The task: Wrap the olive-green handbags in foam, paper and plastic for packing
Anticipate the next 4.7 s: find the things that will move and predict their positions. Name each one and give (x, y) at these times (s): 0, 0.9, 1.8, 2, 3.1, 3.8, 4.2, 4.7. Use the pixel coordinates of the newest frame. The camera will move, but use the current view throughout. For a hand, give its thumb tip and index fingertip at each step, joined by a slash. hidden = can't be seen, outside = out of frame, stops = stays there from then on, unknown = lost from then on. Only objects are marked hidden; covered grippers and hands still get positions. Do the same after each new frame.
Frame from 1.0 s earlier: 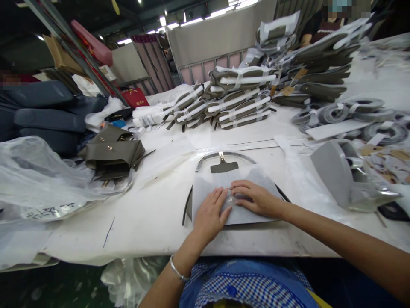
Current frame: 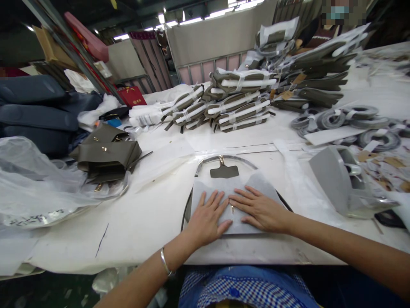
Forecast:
olive-green handbag: (229, 199) (229, 199) (229, 199) (229, 198) (230, 204) (231, 208) (231, 210) (227, 207)
white tissue paper sheet: (233, 204) (229, 192) (229, 198) (229, 197) (234, 210) (235, 215) stops
left hand: (232, 224)/(230, 201) (218, 200)/(217, 189) (222, 188)/(216, 192) (221, 187)/(220, 186) (233, 222)/(233, 201) (229, 224)/(227, 208) (231, 233)/(239, 225) (233, 238)/(238, 224)
right hand: (242, 222)/(229, 203) (242, 194)/(234, 183) (233, 191)/(238, 189) (233, 192)/(238, 188) (235, 185)/(225, 184) (241, 211)/(227, 209) (235, 212)/(228, 213) (234, 214)/(233, 212)

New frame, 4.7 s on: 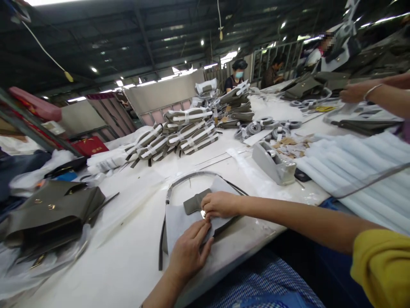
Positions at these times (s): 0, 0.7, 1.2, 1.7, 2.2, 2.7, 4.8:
white tissue paper sheet: (202, 219) (202, 219) (202, 219) (202, 219) (205, 214) (206, 215) (205, 209)
white foam roll: hidden hidden (367, 173) (243, 239) (228, 224) (226, 225) (219, 210)
left hand: (210, 240)/(212, 224) (204, 235)/(213, 224) (202, 238)/(214, 228) (207, 236)/(212, 222) (204, 234)/(213, 222) (204, 249)/(212, 223) unknown
right hand: (207, 217)/(207, 216) (302, 176)/(301, 173) (343, 164)/(358, 168) (243, 245)/(231, 236) (206, 255)/(200, 251) (220, 252)/(207, 257) outside

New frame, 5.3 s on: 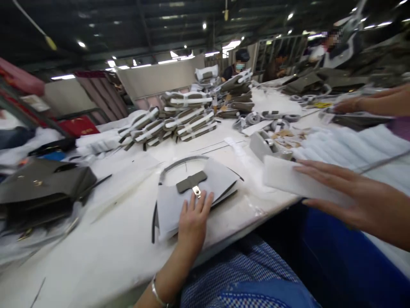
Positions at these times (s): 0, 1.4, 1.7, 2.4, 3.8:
white tissue paper sheet: (198, 195) (198, 195) (198, 195) (198, 195) (187, 195)
flat white foam strip: (307, 184) (196, 193) (197, 192) (196, 195) (184, 191)
right hand: (313, 204)/(302, 171) (198, 198)/(186, 199) (199, 202)/(187, 201) (238, 198)/(230, 200) (221, 194)/(215, 188)

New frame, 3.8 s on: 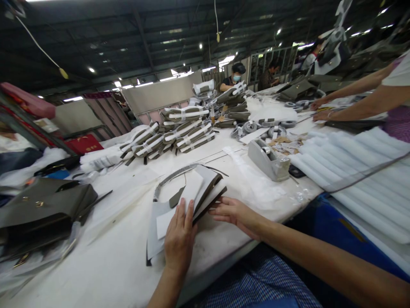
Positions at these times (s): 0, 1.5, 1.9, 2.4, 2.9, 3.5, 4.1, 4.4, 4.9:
flat white foam strip: (181, 206) (182, 206) (190, 206) (190, 207) (192, 207) (192, 207) (192, 207) (189, 208) (190, 210)
left hand: (190, 221)/(191, 203) (185, 221)/(190, 203) (193, 222)/(201, 207) (206, 220)/(204, 204) (208, 215)/(207, 202) (207, 213)/(206, 202) (206, 215)/(206, 201) (202, 215)/(204, 198) (204, 216)/(209, 199)
right hand: (218, 208)/(212, 203) (213, 214)/(207, 209) (223, 213)/(210, 204) (220, 206)/(209, 202) (193, 178)/(196, 176) (191, 174)/(195, 174) (200, 176)/(197, 179) (216, 198)/(206, 200) (199, 191)/(197, 188)

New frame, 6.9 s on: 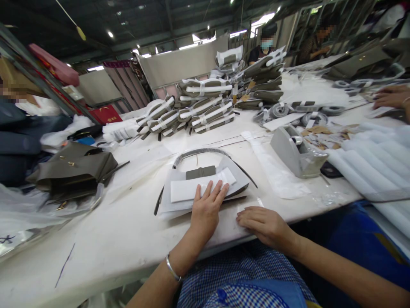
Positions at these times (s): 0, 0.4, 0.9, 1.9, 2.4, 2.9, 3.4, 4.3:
clear tape strip: (242, 215) (240, 213) (237, 216) (222, 182) (228, 178) (226, 181) stops
clear tape strip: hidden hidden hidden hidden hidden (303, 143) (308, 138) (322, 162)
left hand: (214, 201)/(227, 185) (225, 201)/(228, 185) (223, 199)/(229, 187) (222, 196)/(225, 189) (222, 197)/(225, 188) (219, 200)/(225, 188) stops
right hand: (248, 225)/(239, 226) (246, 222)/(237, 222) (250, 221)/(237, 223) (224, 183)/(223, 181) (232, 172)/(229, 172) (303, 138)/(308, 147) (323, 127)/(321, 133) (335, 168)/(334, 172)

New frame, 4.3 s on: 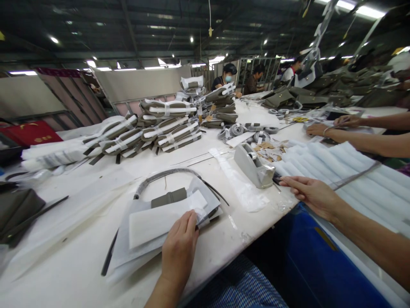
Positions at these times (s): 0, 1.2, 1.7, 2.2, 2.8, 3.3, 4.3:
clear tape strip: (272, 175) hidden (213, 225) (203, 223) (199, 214) (198, 210) (194, 201)
left hand: (191, 228)/(196, 213) (191, 229)/(196, 217) (195, 236)/(196, 211) (206, 234)/(195, 209) (202, 227)/(195, 210) (202, 226)/(195, 223) (201, 228)/(196, 219)

